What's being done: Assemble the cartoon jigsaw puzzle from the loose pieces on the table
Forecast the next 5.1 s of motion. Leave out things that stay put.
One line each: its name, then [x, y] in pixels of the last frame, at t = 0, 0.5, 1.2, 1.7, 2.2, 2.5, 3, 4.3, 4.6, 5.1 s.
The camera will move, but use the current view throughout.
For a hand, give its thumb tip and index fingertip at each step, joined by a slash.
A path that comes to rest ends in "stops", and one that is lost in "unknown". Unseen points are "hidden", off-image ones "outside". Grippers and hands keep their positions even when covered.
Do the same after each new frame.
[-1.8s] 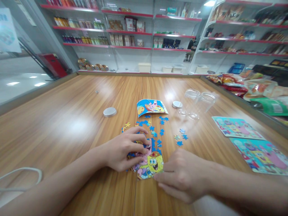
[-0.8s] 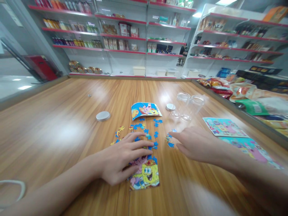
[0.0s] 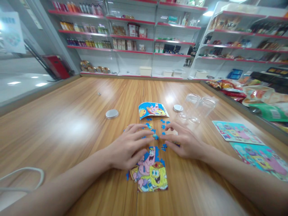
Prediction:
blue jigsaw piece: hidden hidden hidden [161, 141] [163, 145] [161, 146] stops
left hand: [143, 149]/[154, 140] [142, 136]/[144, 128] [143, 140]/[150, 139] [146, 153]/[152, 150] [150, 160]/[156, 153] [152, 160]/[158, 153] [153, 161]/[159, 153] [143, 140]/[147, 135] [124, 120]/[130, 120] [128, 123]/[130, 123]
right hand: [168, 140]/[162, 136] [165, 147]/[157, 137] [168, 143]/[155, 136] [169, 144]/[162, 141] [166, 147]/[165, 144] [162, 149]/[164, 144] [166, 146]/[165, 145] [172, 149]/[162, 154] [175, 148]/[163, 152] [172, 149]/[165, 155]

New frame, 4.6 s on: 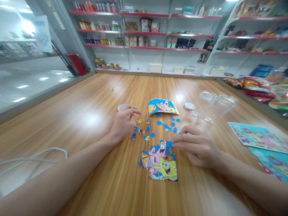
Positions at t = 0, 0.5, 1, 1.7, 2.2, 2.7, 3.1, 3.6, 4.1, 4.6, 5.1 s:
blue jigsaw piece: hidden hidden hidden [166, 126] [167, 128] [169, 134] [169, 135] [172, 134] [170, 138] [168, 148] [165, 148]
yellow jigsaw piece: [147, 138] [147, 138] hidden hidden [127, 130] stops
left hand: [134, 115]/[140, 115] [137, 118]/[140, 118] [151, 135]/[152, 129] [153, 142]/[160, 133] [157, 150]/[165, 138] [157, 162]/[166, 151] [157, 161]/[166, 150] [157, 158]/[166, 150] [157, 158]/[166, 150] [155, 158]/[165, 154] [155, 158]/[163, 157]
right hand: [184, 146]/[172, 148] [181, 147]/[173, 152] [182, 144]/[173, 148] [178, 140]/[167, 136] [176, 139]/[166, 132] [174, 138]/[170, 136] [174, 137]/[172, 136] [175, 136]/[175, 136] [175, 136]/[174, 139] [174, 149]/[170, 148] [174, 152]/[164, 151]

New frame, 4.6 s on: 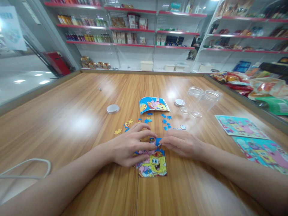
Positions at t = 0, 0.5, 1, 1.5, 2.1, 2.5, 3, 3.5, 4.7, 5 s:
right hand: [166, 146]/[162, 146] [166, 148]/[156, 149] [169, 148]/[158, 149] [170, 148]/[159, 150] [171, 145]/[162, 148] [171, 145]/[163, 149] [171, 144]/[163, 149] [171, 144]/[164, 149] [172, 144]/[164, 150] [172, 147]/[166, 153]

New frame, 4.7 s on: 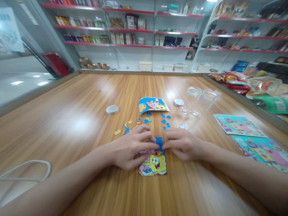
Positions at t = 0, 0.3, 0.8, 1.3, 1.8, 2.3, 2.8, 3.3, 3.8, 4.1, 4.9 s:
partly assembled cartoon puzzle: [150, 158] [150, 158] [150, 158] [151, 158] [152, 158] [157, 159] [157, 159] stops
left hand: [149, 156]/[159, 151] [150, 158]/[160, 152] [149, 157]/[160, 150] [149, 156]/[161, 144] [141, 139]/[149, 140] [143, 150]/[151, 151] [146, 157]/[158, 152] [148, 165]/[154, 147] [150, 165]/[156, 146] [151, 166]/[158, 147] [149, 165]/[159, 148]
right hand: [172, 144]/[164, 150] [172, 146]/[166, 153] [170, 164]/[165, 166] [165, 157]/[169, 159] [168, 156]/[166, 158] [173, 159]/[180, 162] [169, 157]/[171, 160] [172, 158]/[175, 162] [172, 158]/[176, 162] [169, 159]/[174, 163] [174, 152]/[182, 155]

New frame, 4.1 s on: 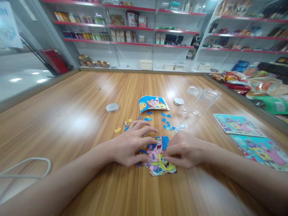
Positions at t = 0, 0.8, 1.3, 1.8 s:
right hand: [169, 157]/[174, 161] [173, 151]/[182, 153] [172, 150]/[180, 154] [177, 158]/[187, 160]

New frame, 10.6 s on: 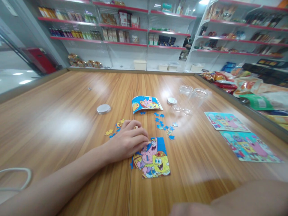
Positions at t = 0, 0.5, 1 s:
left hand: [146, 142]/[148, 142] [142, 133]/[141, 135] [141, 133]/[141, 136]

